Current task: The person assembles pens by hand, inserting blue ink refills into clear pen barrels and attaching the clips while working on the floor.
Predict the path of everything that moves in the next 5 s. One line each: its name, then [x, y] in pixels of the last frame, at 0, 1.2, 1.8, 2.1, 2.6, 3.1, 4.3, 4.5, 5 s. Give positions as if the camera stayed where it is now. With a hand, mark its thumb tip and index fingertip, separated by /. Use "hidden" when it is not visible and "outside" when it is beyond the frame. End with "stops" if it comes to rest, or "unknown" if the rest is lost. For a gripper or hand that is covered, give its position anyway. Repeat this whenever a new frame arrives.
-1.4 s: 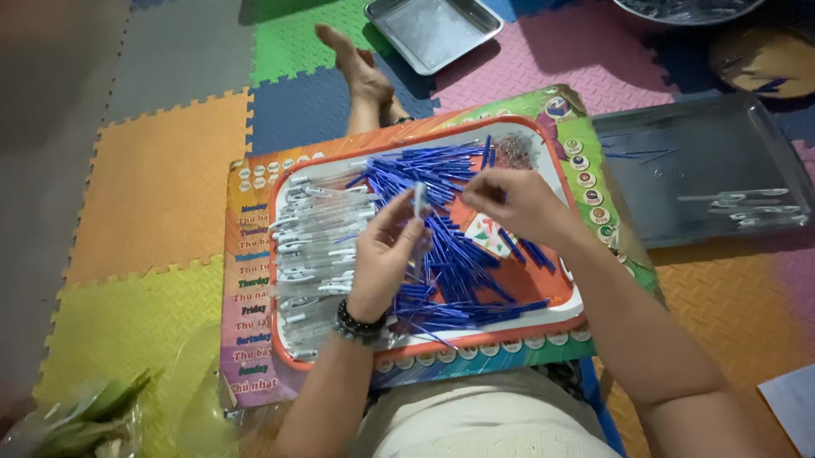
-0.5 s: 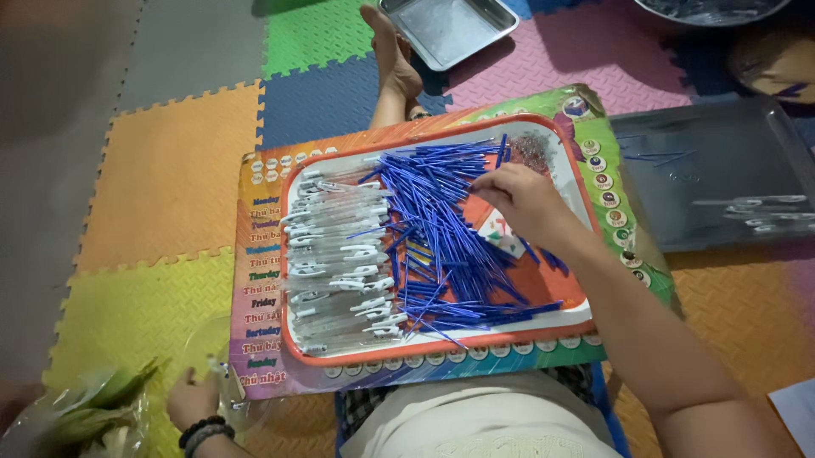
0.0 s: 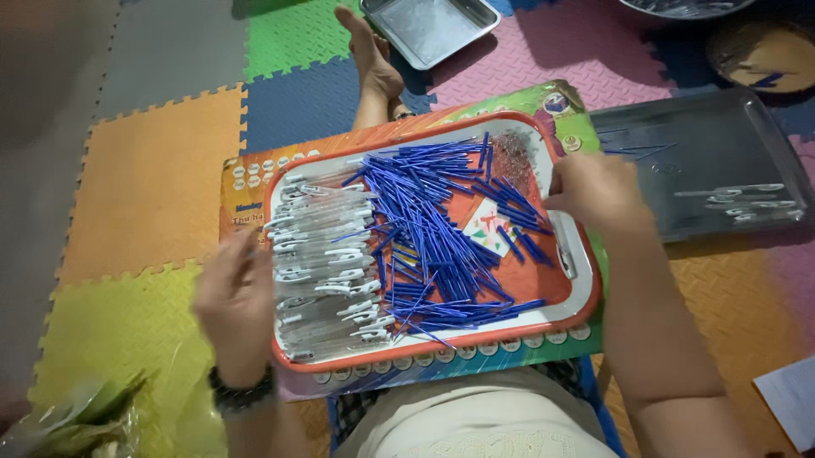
thin blue ink refill: hidden hidden hidden hidden hidden hidden [467, 183] [440, 209] hidden
left hand: [264, 253]/[250, 229] [430, 248]/[426, 221] [434, 258]/[433, 225] [433, 255]/[431, 224] [431, 253]/[428, 221] [426, 246]/[420, 214] [433, 252]/[428, 225] [428, 247]/[424, 222] [424, 240]/[419, 218]
right hand: [541, 205]/[554, 197] [450, 195]/[449, 184] [447, 201]/[457, 189] [448, 199]/[457, 189] [460, 191]/[473, 181] [446, 202]/[449, 203] [486, 147]/[488, 146] [451, 211]/[444, 202] [460, 217]/[462, 209]

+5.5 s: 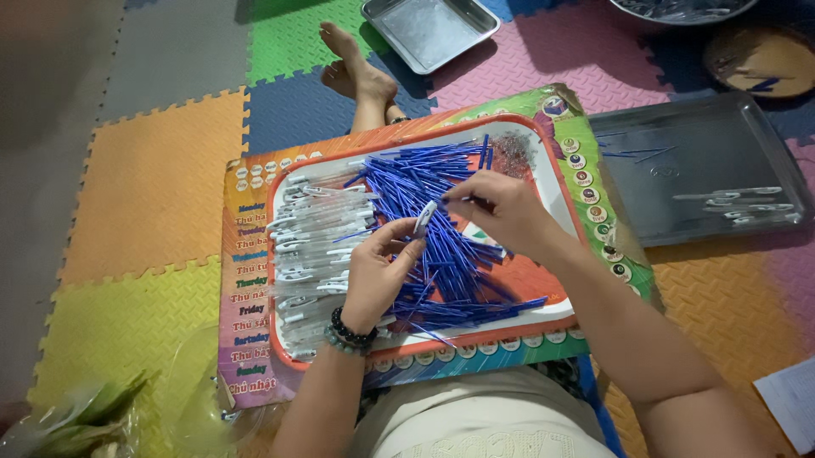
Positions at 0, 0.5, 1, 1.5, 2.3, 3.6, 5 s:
right hand: [450, 203]/[447, 197] [450, 202]/[452, 198] [453, 214]/[449, 198] [463, 188]/[463, 177] [455, 208]/[452, 202] [461, 195]/[457, 187] [461, 194]/[458, 188]

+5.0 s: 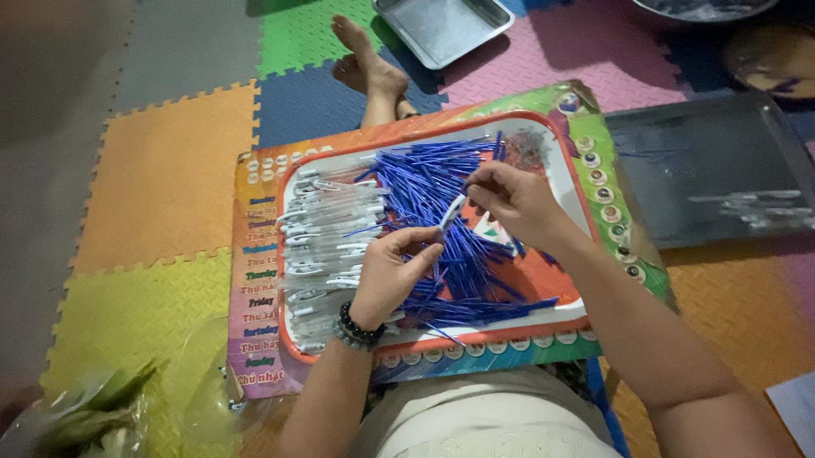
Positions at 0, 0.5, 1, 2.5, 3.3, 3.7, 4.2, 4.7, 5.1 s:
clear pen barrel with white clip: [447, 220] [446, 219] [447, 221] [414, 212] hidden hidden hidden hidden hidden
short blue pen plunger: [466, 190] [465, 188] [466, 192] [425, 188] hidden hidden hidden hidden hidden
left hand: [442, 249]/[441, 231] [437, 247]/[436, 229] [443, 250]/[440, 231] [412, 239]/[413, 220] [196, 341]/[174, 332] [311, 226]/[315, 209] [351, 230]/[344, 210] [329, 197]/[340, 178] [329, 196]/[330, 184]
right hand: [473, 191]/[470, 185] [473, 191]/[470, 186] [472, 190]/[472, 194] [474, 180]/[475, 201] [527, 168]/[528, 163] [454, 184]/[457, 178] [396, 155]/[405, 150] [424, 182]/[419, 165] [503, 186]/[500, 169]

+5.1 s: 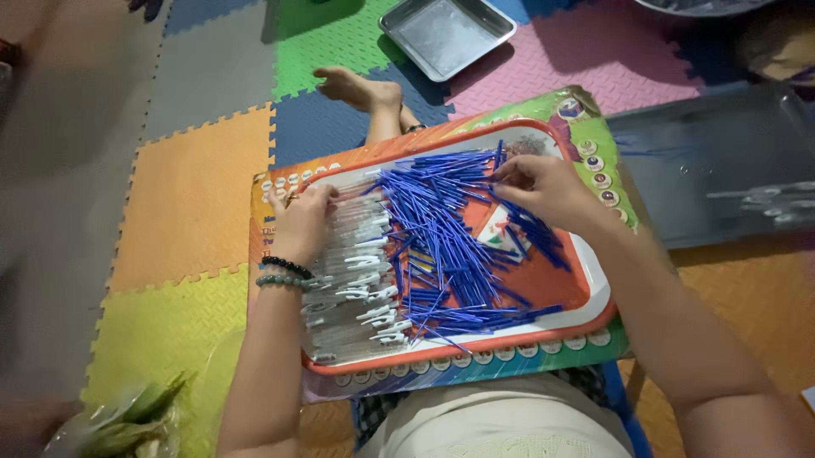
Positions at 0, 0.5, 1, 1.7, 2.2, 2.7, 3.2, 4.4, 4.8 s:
clear pen barrel with white clip: [341, 196] [335, 193] [435, 255] [429, 255] [428, 251] [429, 254] [438, 262] [431, 253] [442, 263]
thin blue ink refill: hidden hidden hidden hidden hidden [513, 202] [496, 167] hidden hidden
left hand: [333, 210]/[334, 199] [350, 192]/[329, 171] [435, 227]/[445, 216] [431, 227]/[443, 214] [431, 230]/[432, 202] [429, 229]/[430, 203] [442, 239]/[450, 217] [429, 229]/[434, 205] [448, 244]/[455, 223]
right hand: [498, 193]/[495, 176] [500, 179]/[499, 161] [456, 214]/[463, 202] [467, 210]/[461, 204] [518, 221]/[530, 217] [516, 214]/[526, 212] [497, 181]/[508, 141] [471, 207]/[473, 186] [475, 193]/[483, 179]

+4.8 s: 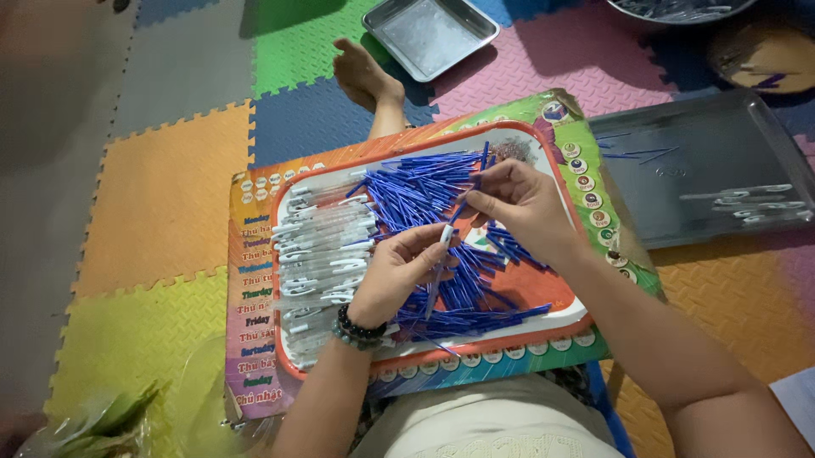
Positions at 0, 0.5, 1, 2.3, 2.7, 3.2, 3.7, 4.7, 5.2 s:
clear pen barrel with white clip: [437, 266] [436, 268] [434, 264] [450, 239] [449, 238] [451, 237] [446, 232] [451, 235] [453, 237]
short blue pen plunger: [462, 205] [458, 218] [458, 216] [475, 190] [476, 189] [474, 192] [472, 204] hidden hidden
right hand: [470, 195]/[478, 181] [463, 204]/[463, 200] [463, 207]/[462, 198] [476, 190]/[476, 180] [479, 182]/[479, 176] [474, 189]/[474, 187] [476, 196]/[471, 204] [472, 195]/[494, 229] [467, 199]/[500, 235]

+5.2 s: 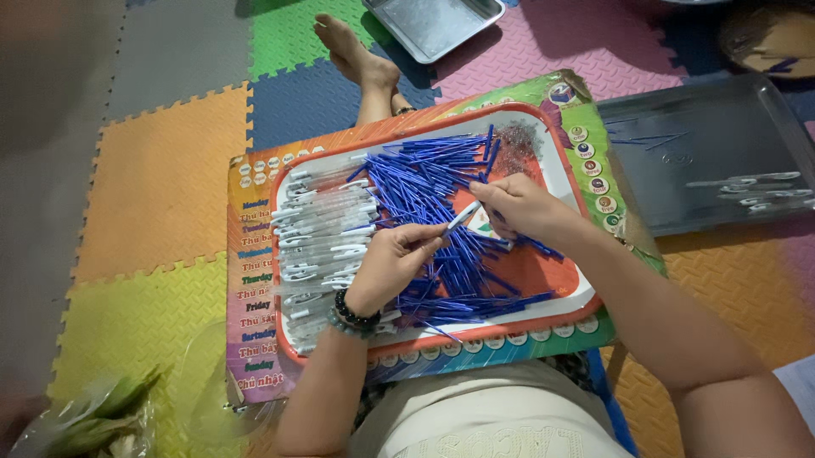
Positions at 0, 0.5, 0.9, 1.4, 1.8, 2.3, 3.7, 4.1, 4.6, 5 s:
clear pen barrel with white clip: [456, 223] [382, 195] [162, 333] hidden hidden hidden hidden hidden hidden hidden
clear pen barrel with white clip: hidden hidden hidden hidden [331, 280] [398, 245] [397, 232] [394, 230] [428, 250] [426, 257]
thin blue ink refill: hidden hidden hidden hidden hidden hidden [436, 323] [460, 215] [467, 183] [454, 205]
left hand: [441, 243]/[450, 226] [372, 225]/[378, 205] [170, 352]/[164, 345] [193, 312]/[183, 306] [311, 298]/[336, 280] [405, 259]/[407, 235] [393, 221]/[390, 199] [387, 218]/[384, 196] [429, 240]/[430, 215] [437, 249]/[439, 222]
right hand: [470, 183]/[504, 220] [516, 161]/[520, 149] [520, 173]/[521, 172] [537, 181]/[540, 182] [508, 180]/[507, 167] [476, 185]/[480, 174] [431, 320]/[424, 329] [456, 221]/[463, 225] [468, 190]/[465, 178] [466, 198]/[453, 197]

